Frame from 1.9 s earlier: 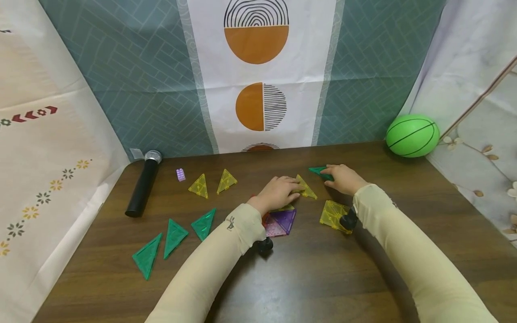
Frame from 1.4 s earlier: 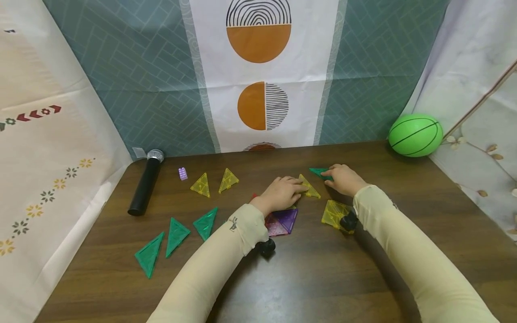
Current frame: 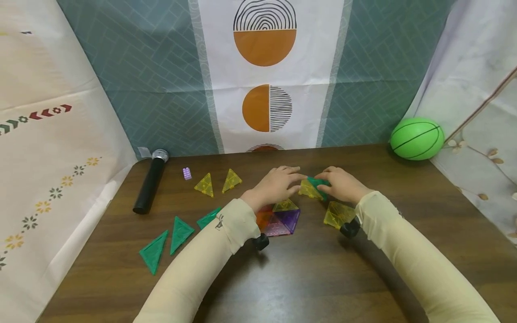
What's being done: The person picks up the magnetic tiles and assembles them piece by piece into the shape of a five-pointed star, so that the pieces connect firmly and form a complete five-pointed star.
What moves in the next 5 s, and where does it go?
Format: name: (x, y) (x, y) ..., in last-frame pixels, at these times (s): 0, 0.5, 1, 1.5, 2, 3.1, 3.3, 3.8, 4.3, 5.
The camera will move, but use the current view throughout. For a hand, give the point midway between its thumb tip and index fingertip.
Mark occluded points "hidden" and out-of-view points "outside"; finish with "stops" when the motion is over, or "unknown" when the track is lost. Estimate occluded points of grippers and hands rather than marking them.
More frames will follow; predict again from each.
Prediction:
yellow triangular magnetic tile: (205, 186) (205, 186) (205, 186) (205, 186) (205, 186) (206, 187) (206, 187) (208, 187) (217, 188) (216, 189)
left hand: (302, 183) (290, 179) (265, 187) (245, 199) (222, 195) (211, 187) (210, 187) (211, 187) (219, 190) (219, 190)
right hand: (314, 184) (309, 174) (302, 179) (295, 187) (277, 198) (236, 180) (232, 183) (231, 188) (230, 193) (224, 197)

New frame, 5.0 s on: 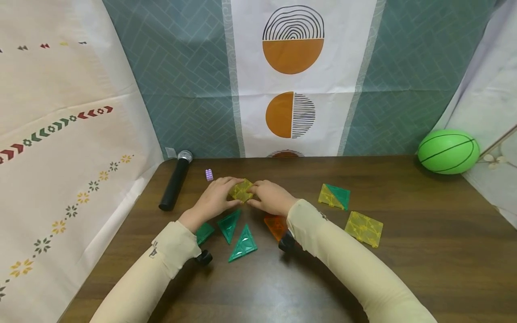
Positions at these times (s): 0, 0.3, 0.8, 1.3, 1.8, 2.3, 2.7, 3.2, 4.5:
green triangular magnetic tile: (185, 241) (185, 241) (185, 241) (185, 241) (185, 241) (185, 241) (185, 241) (185, 241) (172, 250)
left hand: (241, 192) (239, 205) (234, 222) (232, 232) (232, 238) (235, 241) (235, 240) (225, 231) (179, 252)
right hand: (245, 199) (243, 213) (245, 239) (247, 253) (249, 247) (248, 243) (245, 242) (240, 231) (206, 237)

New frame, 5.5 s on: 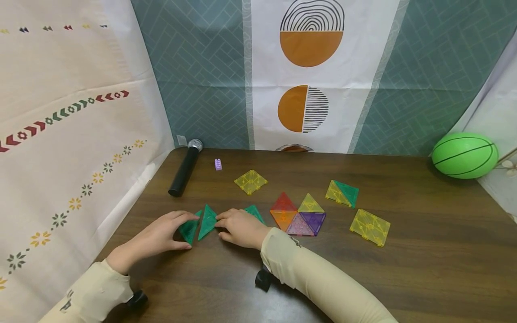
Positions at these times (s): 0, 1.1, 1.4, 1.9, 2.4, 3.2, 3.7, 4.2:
left hand: (192, 233) (194, 230) (195, 230) (210, 218) (233, 206) (274, 215) (283, 214) (284, 219)
right hand: (214, 230) (213, 237) (214, 236) (220, 231) (244, 218) (293, 211) (308, 208) (312, 215)

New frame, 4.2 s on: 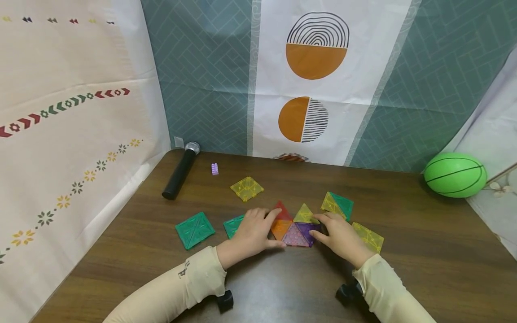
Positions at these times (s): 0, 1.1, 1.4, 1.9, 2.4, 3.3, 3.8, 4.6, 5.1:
left hand: (281, 228) (282, 225) (274, 219) (271, 215) (273, 215) (273, 208) (273, 215) (276, 216) (278, 218)
right hand: (309, 224) (313, 220) (312, 220) (316, 217) (316, 216) (316, 217) (318, 214) (312, 217) (310, 217)

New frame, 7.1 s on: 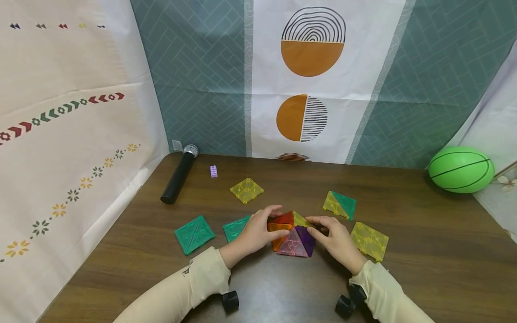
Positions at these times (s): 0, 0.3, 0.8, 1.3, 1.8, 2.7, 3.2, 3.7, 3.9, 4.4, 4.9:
multicolored five-triangle magnetic tile assembly: (293, 233) (291, 233) (292, 234) (295, 234) (293, 228) (288, 221) (274, 222) stops
left hand: (284, 218) (286, 227) (282, 237) unknown
right hand: (304, 224) (299, 229) (299, 239) (299, 236) (297, 230) (296, 221) (286, 203) (268, 184) (263, 184) (255, 192) (254, 188)

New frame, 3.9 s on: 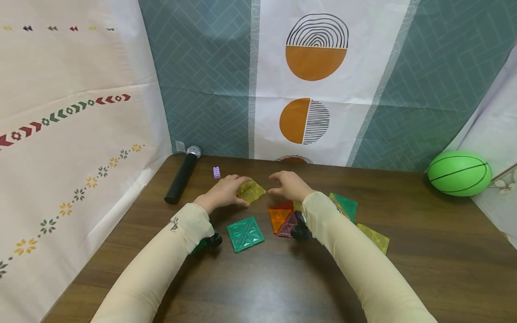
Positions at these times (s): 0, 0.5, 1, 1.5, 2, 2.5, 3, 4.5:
yellow triangular magnetic tile: (246, 191) (244, 191) (244, 190) (249, 181) (259, 176) (264, 183) (273, 190) (274, 201)
yellow triangular magnetic tile: (256, 191) (254, 191) (255, 190) (259, 181) (268, 177) (275, 181) (282, 185) (283, 198)
left hand: (248, 192) (246, 192) (247, 191) (251, 182) (257, 175) (255, 176) (263, 183) (262, 187)
right hand: (266, 185) (258, 193) (257, 189) (263, 176) (272, 170) (278, 171) (284, 179) (283, 192)

